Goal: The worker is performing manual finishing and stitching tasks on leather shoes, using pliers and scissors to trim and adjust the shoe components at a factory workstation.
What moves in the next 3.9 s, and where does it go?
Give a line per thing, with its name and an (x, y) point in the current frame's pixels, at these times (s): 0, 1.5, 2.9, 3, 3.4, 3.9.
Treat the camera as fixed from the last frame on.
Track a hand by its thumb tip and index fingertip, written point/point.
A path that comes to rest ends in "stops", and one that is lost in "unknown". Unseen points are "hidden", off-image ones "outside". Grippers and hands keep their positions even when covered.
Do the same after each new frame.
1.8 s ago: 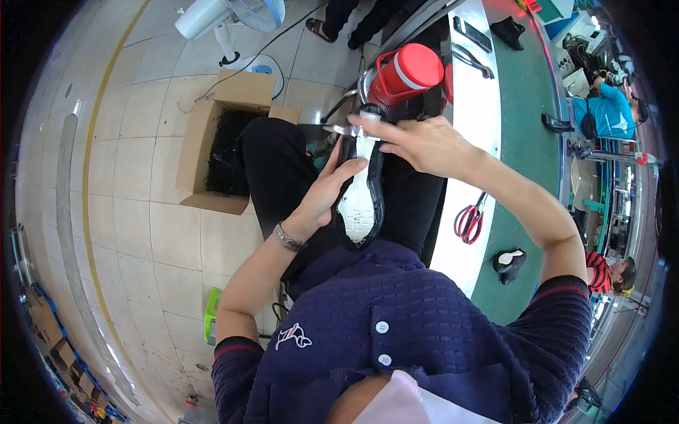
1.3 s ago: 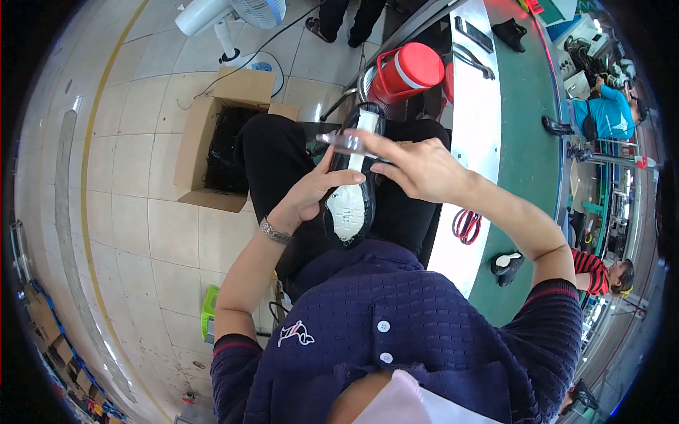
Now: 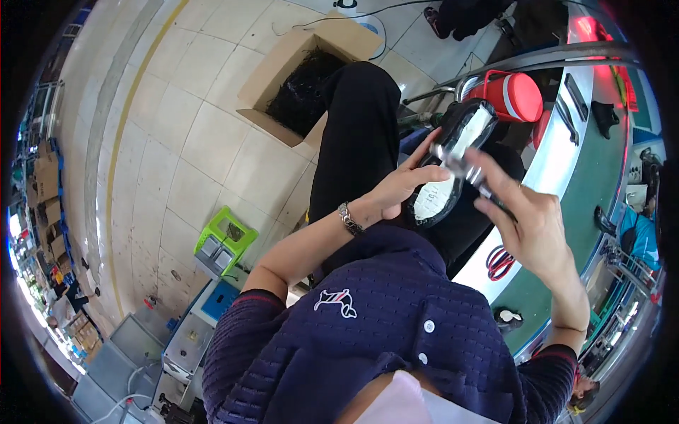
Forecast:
green-handled lasting pliers: (472, 176) (483, 186) (461, 156) (465, 154) (477, 167) (475, 159)
left hand: (446, 174)/(439, 135) (430, 161)/(444, 150) (423, 172)/(423, 142) (418, 164)/(423, 141) (419, 156)/(426, 149) (422, 163)/(421, 142)
right hand: (480, 208)/(469, 157) (494, 201)/(475, 161) (470, 185)/(465, 134) (472, 182)/(472, 132) (475, 189)/(482, 143) (472, 183)/(479, 133)

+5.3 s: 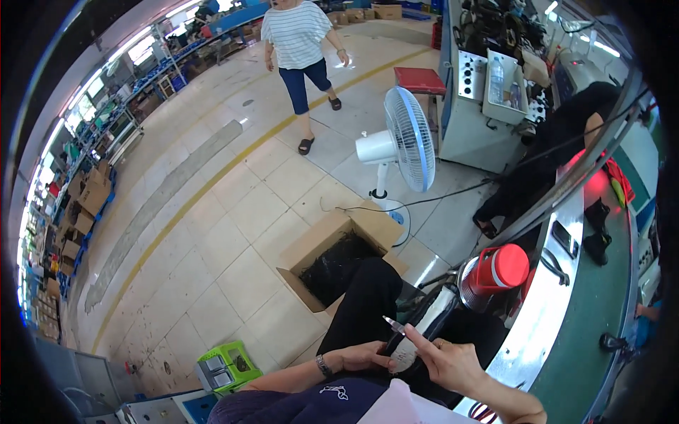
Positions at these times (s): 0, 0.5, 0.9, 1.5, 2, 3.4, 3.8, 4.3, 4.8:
black leather ankle boot with white insole: (422, 330) (431, 326) (422, 318) (422, 315) (427, 317) (385, 271) (365, 277) (368, 265) (377, 280)
green-handled lasting pliers: (410, 336) (497, 330) (510, 369) stops
left hand: (397, 364)/(405, 355) (407, 335)/(405, 349) (402, 321)/(399, 324) (410, 319)/(400, 293) (415, 322)/(416, 298) (380, 312)/(368, 241) (365, 276)/(360, 225) (375, 246)/(373, 234) (386, 263)/(381, 234)
right hand: (427, 355)/(410, 327) (483, 343)/(505, 323) (506, 368)/(524, 357) (495, 328)/(510, 310) (458, 289)/(467, 272) (390, 288)/(401, 244) (365, 310)/(377, 257) (376, 311)/(385, 256) (393, 312)/(396, 270)

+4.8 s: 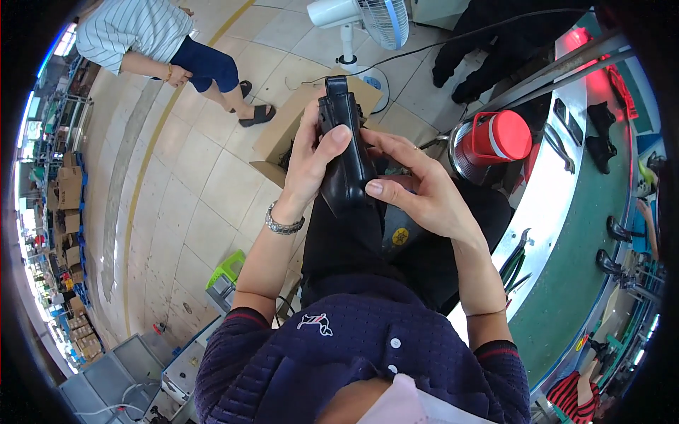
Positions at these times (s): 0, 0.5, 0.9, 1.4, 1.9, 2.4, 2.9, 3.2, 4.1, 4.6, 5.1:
black leather ankle boot with white insole: (344, 151) (340, 178) (460, 216) (549, 319) (538, 326) stops
black leather ankle boot with white insole: (601, 153) (601, 153) (601, 153) (601, 153) (601, 153) (597, 159) (600, 235) (541, 257) (377, 210) (419, 208) (424, 215)
green-handled lasting pliers: (516, 259) (516, 259) (516, 259) (516, 259) (516, 259) (516, 259) (516, 259) (516, 259) (517, 251) (470, 207) (464, 195)
left hand: (346, 125)/(338, 90) (299, 149)/(345, 118) (442, 150)/(444, 134) (474, 199)/(480, 180) (473, 216)/(476, 202) (482, 197)/(479, 187) (504, 246)/(515, 211) (495, 299)/(546, 222) (375, 189)/(380, 182) (426, 175)/(417, 148) (436, 156)/(443, 146)
right hand: (369, 192)/(364, 134) (384, 247)/(398, 176) (469, 286)/(488, 247) (549, 324)/(551, 330) (584, 179)/(589, 178) (594, 149)/(599, 154) (627, 222)/(620, 236) (593, 229)/(581, 249) (521, 251)/(523, 244) (471, 222)/(469, 191) (462, 205)/(465, 177)

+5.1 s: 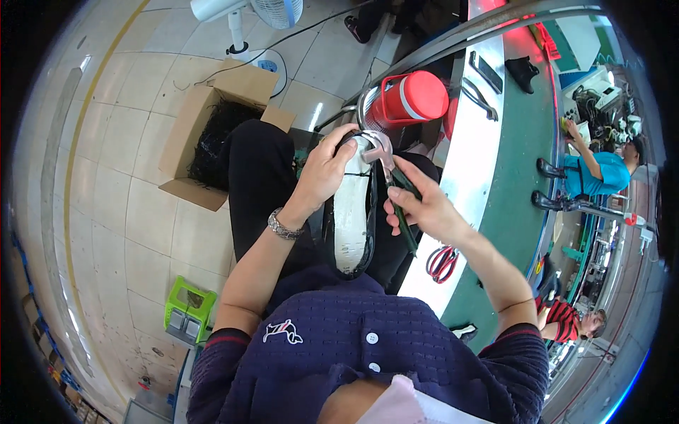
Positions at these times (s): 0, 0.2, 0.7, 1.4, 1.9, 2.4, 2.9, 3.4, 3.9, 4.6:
black leather ankle boot with white insole: (351, 207) (352, 207) (356, 209) (351, 208) (345, 205) (335, 201) (353, 206) (349, 207) (346, 208) (335, 202)
green-handled lasting pliers: (392, 182) (392, 183) (399, 176) (390, 140) (402, 153) (458, 208) stops
red-handled scissors: (443, 261) (443, 261) (443, 261) (443, 261) (443, 261) (443, 261) (449, 264) (383, 249) (424, 262) (439, 269)
left hand: (353, 143)/(357, 129) (354, 145)/(357, 130) (355, 139)/(361, 129) (352, 145)/(360, 128) (349, 151)/(357, 130) (349, 135)/(352, 123) (351, 175)/(329, 138) unknown
right hand: (392, 193)/(388, 160) (389, 199)/(389, 163) (406, 198)/(398, 163) (393, 177)/(397, 132) (404, 184)/(409, 141) (447, 231)/(460, 226) (440, 271)/(436, 260) (389, 252)/(374, 279) (416, 264)/(411, 271) (454, 216)/(467, 216)

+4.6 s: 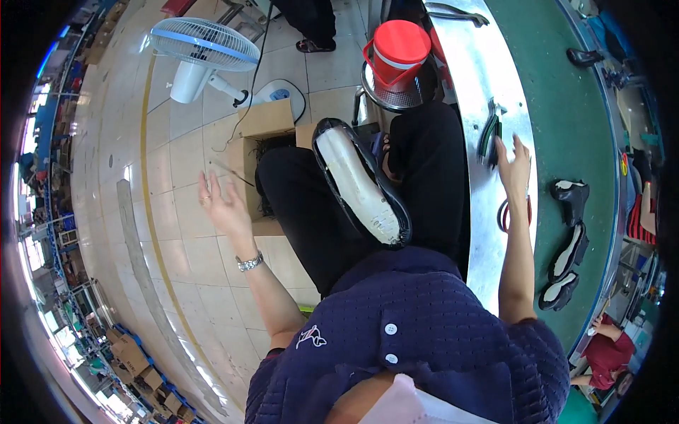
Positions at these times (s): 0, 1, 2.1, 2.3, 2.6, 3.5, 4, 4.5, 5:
black leather ankle boot with white insole: (361, 183) (392, 110) (386, 119) (379, 117) (383, 119) (387, 113) stops
green-handled lasting pliers: (490, 134) (439, 121) (432, 96) (432, 75) (433, 80) (403, 95) (391, 104) (380, 97) (367, 110)
left hand: (228, 178)/(207, 171) (394, 116)/(383, 88) (403, 136)/(393, 102) (403, 135)/(391, 100) (406, 137)/(392, 102) (398, 133)/(381, 97) (381, 138)/(369, 105) (384, 139)/(372, 111) (366, 149)/(346, 114)
right hand: (500, 144)/(515, 138) (436, 127)/(418, 94) (437, 108)/(432, 73) (435, 105)/(432, 70) (430, 108)/(427, 76) (418, 121)/(408, 83) (412, 128)/(394, 85) (398, 125)/(385, 80) (385, 136)/(370, 92)

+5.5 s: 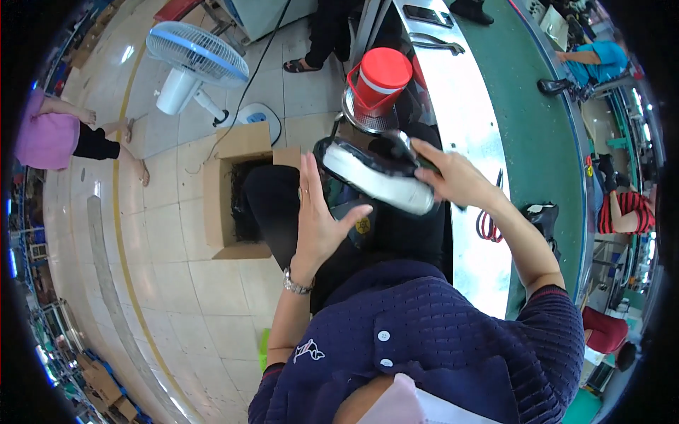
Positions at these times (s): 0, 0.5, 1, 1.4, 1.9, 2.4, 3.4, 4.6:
black leather ankle boot with white insole: (380, 176) (338, 200) (353, 200) (353, 196) (345, 201) (344, 200) (347, 196) (355, 194)
green-handled lasting pliers: (416, 157) (359, 208) (361, 213) (366, 210) (317, 156) (337, 178) (326, 224) (342, 199)
left hand: (365, 209)/(314, 158) (313, 215)/(315, 219) (332, 220)/(331, 204) (337, 186)/(338, 167) (338, 185)/(336, 160) (346, 202)/(338, 170) (357, 235)/(337, 190) (370, 234)/(339, 178)
right hand: (418, 172)/(411, 140) (381, 226)/(355, 196) (385, 227)/(351, 206) (389, 222)/(355, 200) (349, 164)/(306, 144) (364, 185)/(326, 167) (371, 216)/(313, 208) (373, 208)/(331, 193)

